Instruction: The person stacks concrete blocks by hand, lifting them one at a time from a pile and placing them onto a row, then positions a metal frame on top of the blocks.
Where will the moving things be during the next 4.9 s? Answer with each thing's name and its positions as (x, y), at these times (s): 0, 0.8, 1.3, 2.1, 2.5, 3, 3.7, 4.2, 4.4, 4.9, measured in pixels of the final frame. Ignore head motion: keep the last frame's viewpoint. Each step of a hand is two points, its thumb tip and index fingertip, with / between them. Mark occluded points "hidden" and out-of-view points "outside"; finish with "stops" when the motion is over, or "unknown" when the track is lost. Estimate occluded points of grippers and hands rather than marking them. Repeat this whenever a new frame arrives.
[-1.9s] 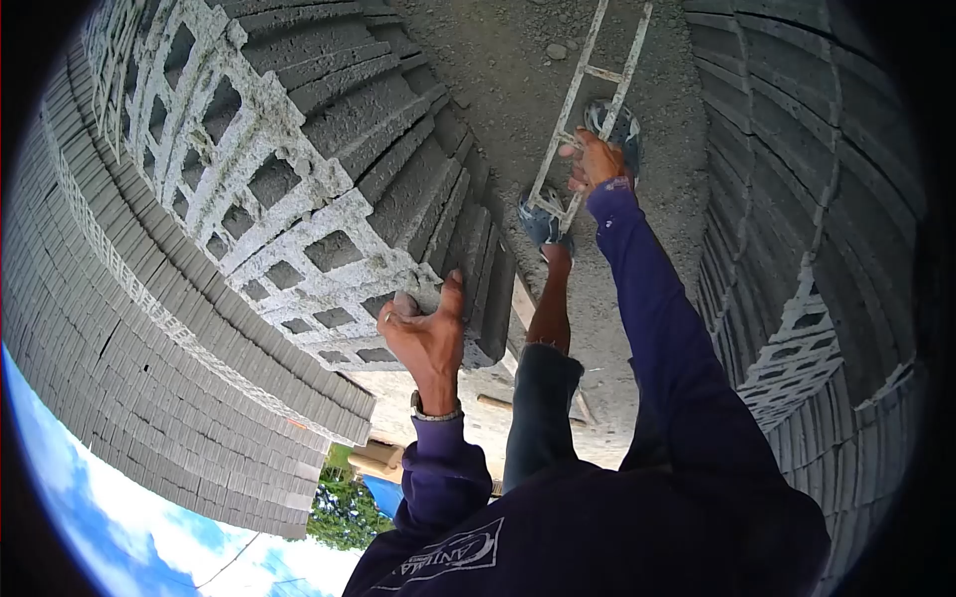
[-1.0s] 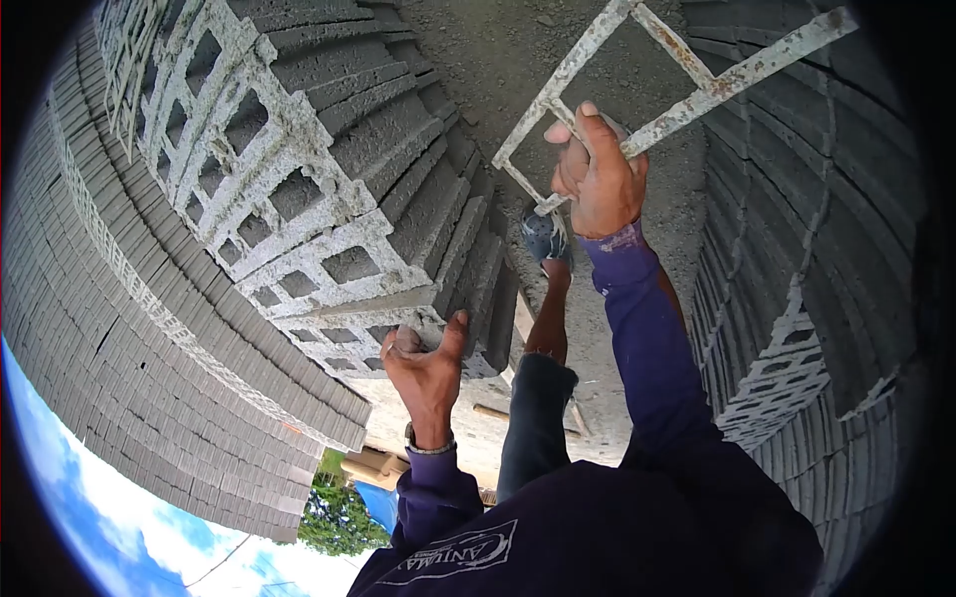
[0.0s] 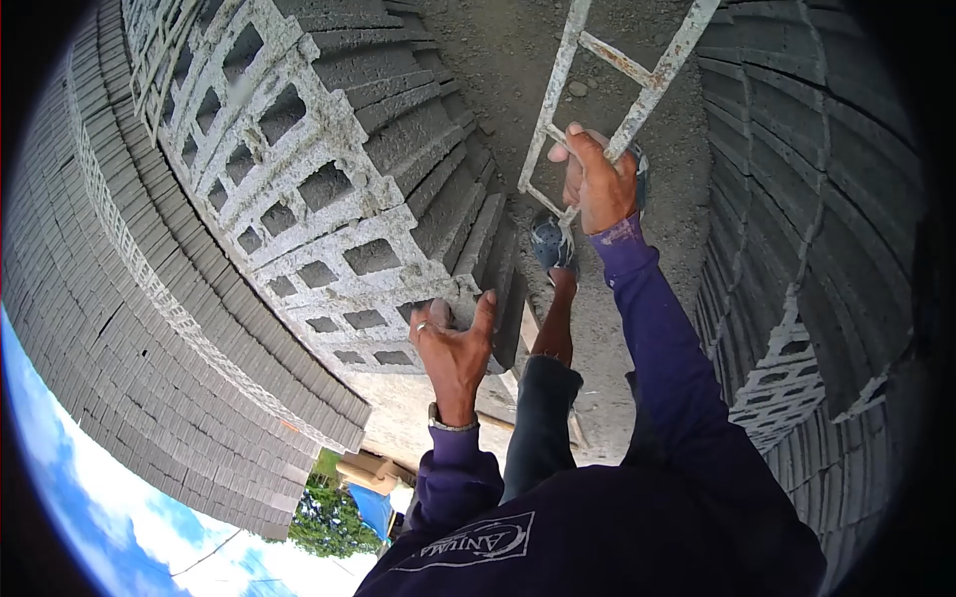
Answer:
rusty white ladder-shaped metal frame: (600, 93) (633, 44) (583, 14) outside hidden (77, 226) outside outside outside outside
hollow concrete block: (364, 318) (335, 324) stops
left hand: (471, 297)/(451, 321) (418, 252)/(401, 267) (441, 234)/(414, 261) (381, 156)/(360, 182) (369, 164)/(350, 183) (373, 176)/(349, 191) (375, 168)/(362, 187) (364, 178)/(346, 196) (389, 161)/(354, 175) (315, 70)/(294, 102)
right hand: (576, 126)/(559, 155) (584, 57)/(554, 90) (555, 46)/(537, 80) outside/(442, 45) unknown

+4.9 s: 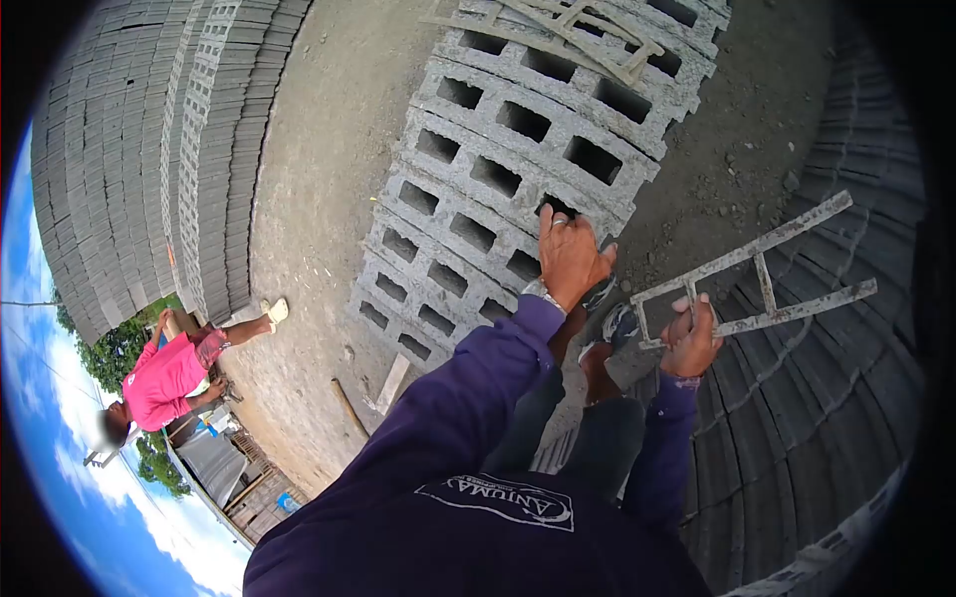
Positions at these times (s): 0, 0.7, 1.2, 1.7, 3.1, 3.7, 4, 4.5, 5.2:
rusty white ladder-shaped metal frame: (739, 291) (770, 257) (760, 247) (776, 251) (696, 158) (727, 160) (789, 211) (777, 235) (770, 258)
pair of cement-coated metal frames: (565, 27) (565, 27) (565, 27) (565, 27) (565, 27) (565, 27) (565, 27) (558, 23) outside
hollow concrete block: (494, 175) (486, 178) (512, 182) (569, 154) (569, 154) (569, 154) (569, 154) hidden hidden
hollow concrete block: (523, 121) (523, 121) (523, 121) (529, 121) (568, 111) (577, 108) (601, 98) stops
left hand: (612, 247)/(580, 228) (583, 250)/(553, 243) (611, 262)/(573, 242) (646, 198)/(598, 177) (640, 196)/(611, 193) (633, 195)/(605, 193) (654, 192)/(622, 175) (582, 23)/(559, 42) outside
right hand: (707, 296)/(683, 305) (744, 242)/(719, 243) (736, 248)/(717, 253) (755, 253)/(734, 259) (685, 170)/(666, 179) (713, 168)/(695, 179) (770, 209)/(752, 213) (758, 241)/(742, 253) (752, 274)/(739, 286)

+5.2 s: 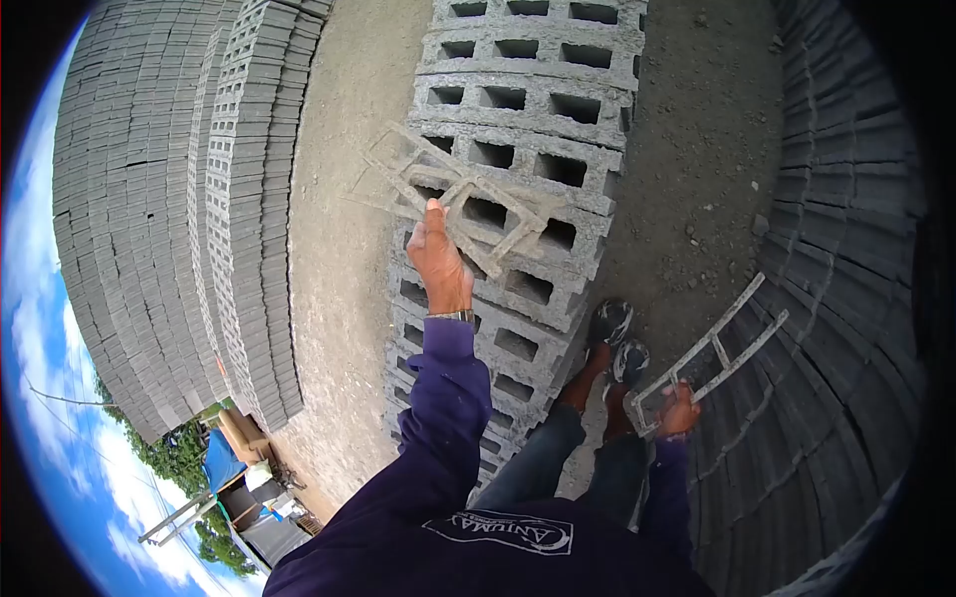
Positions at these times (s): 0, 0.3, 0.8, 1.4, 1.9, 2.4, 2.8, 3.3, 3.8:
rusty white ladder-shaped metal frame: (705, 361) (700, 351) (709, 301) (725, 280) (696, 263) (731, 263) (750, 205) (735, 205) (720, 184)
pair of cement-coated metal frames: (456, 194) (503, 82) stops
left hand: (429, 204)/(446, 208) (465, 148)/(482, 165) (586, 303)/(548, 296) (558, 314)/(536, 322) (568, 312)/(535, 320) (607, 253)/(565, 245) (599, 246)/(570, 255) (593, 257)/(565, 265) (600, 257)/(567, 264)
right hand: (685, 382)/(672, 395) (678, 373)/(668, 388) (682, 319)/(666, 333) (702, 283)/(680, 291) (673, 276)/(655, 288) (702, 273)/(683, 283) (729, 204)/(709, 217) (716, 207)/(696, 221) (701, 196)/(686, 209)

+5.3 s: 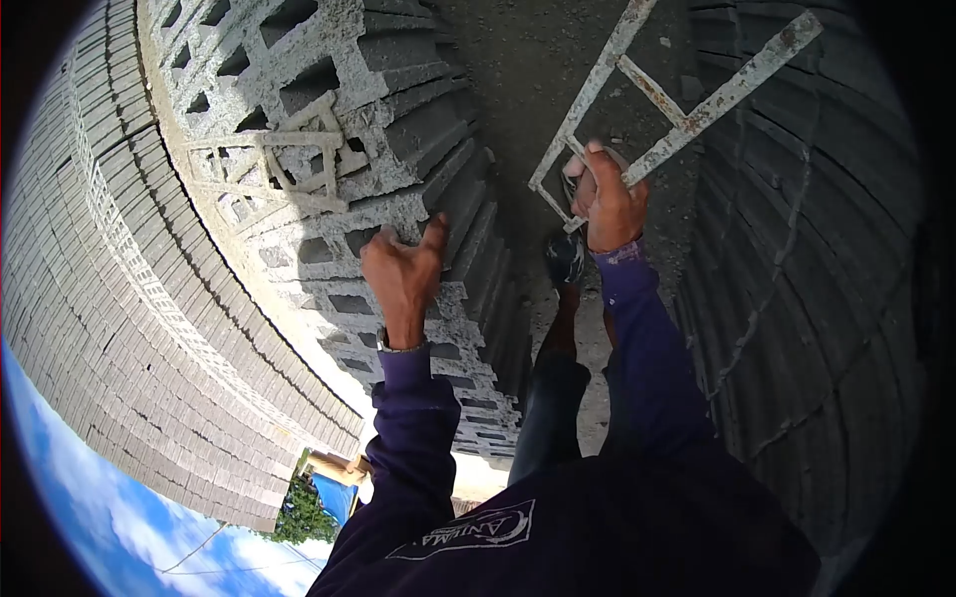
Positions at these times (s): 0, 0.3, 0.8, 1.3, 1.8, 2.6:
rusty white ladder-shaped metal frame: (635, 116) (637, 115) (623, 77) (618, 83) (559, 107) (383, 308)
left hand: (438, 218)/(413, 256) (439, 220)/(413, 255) (438, 215)/(409, 258) (409, 264)/(388, 289) (423, 253)/(397, 282) (446, 444)/(443, 431)
right hand: (594, 148)/(576, 177) (600, 146)/(582, 174) (592, 95)/(578, 110) (584, 110)/(558, 139) (551, 158)/(546, 182) (445, 374)/(473, 329)

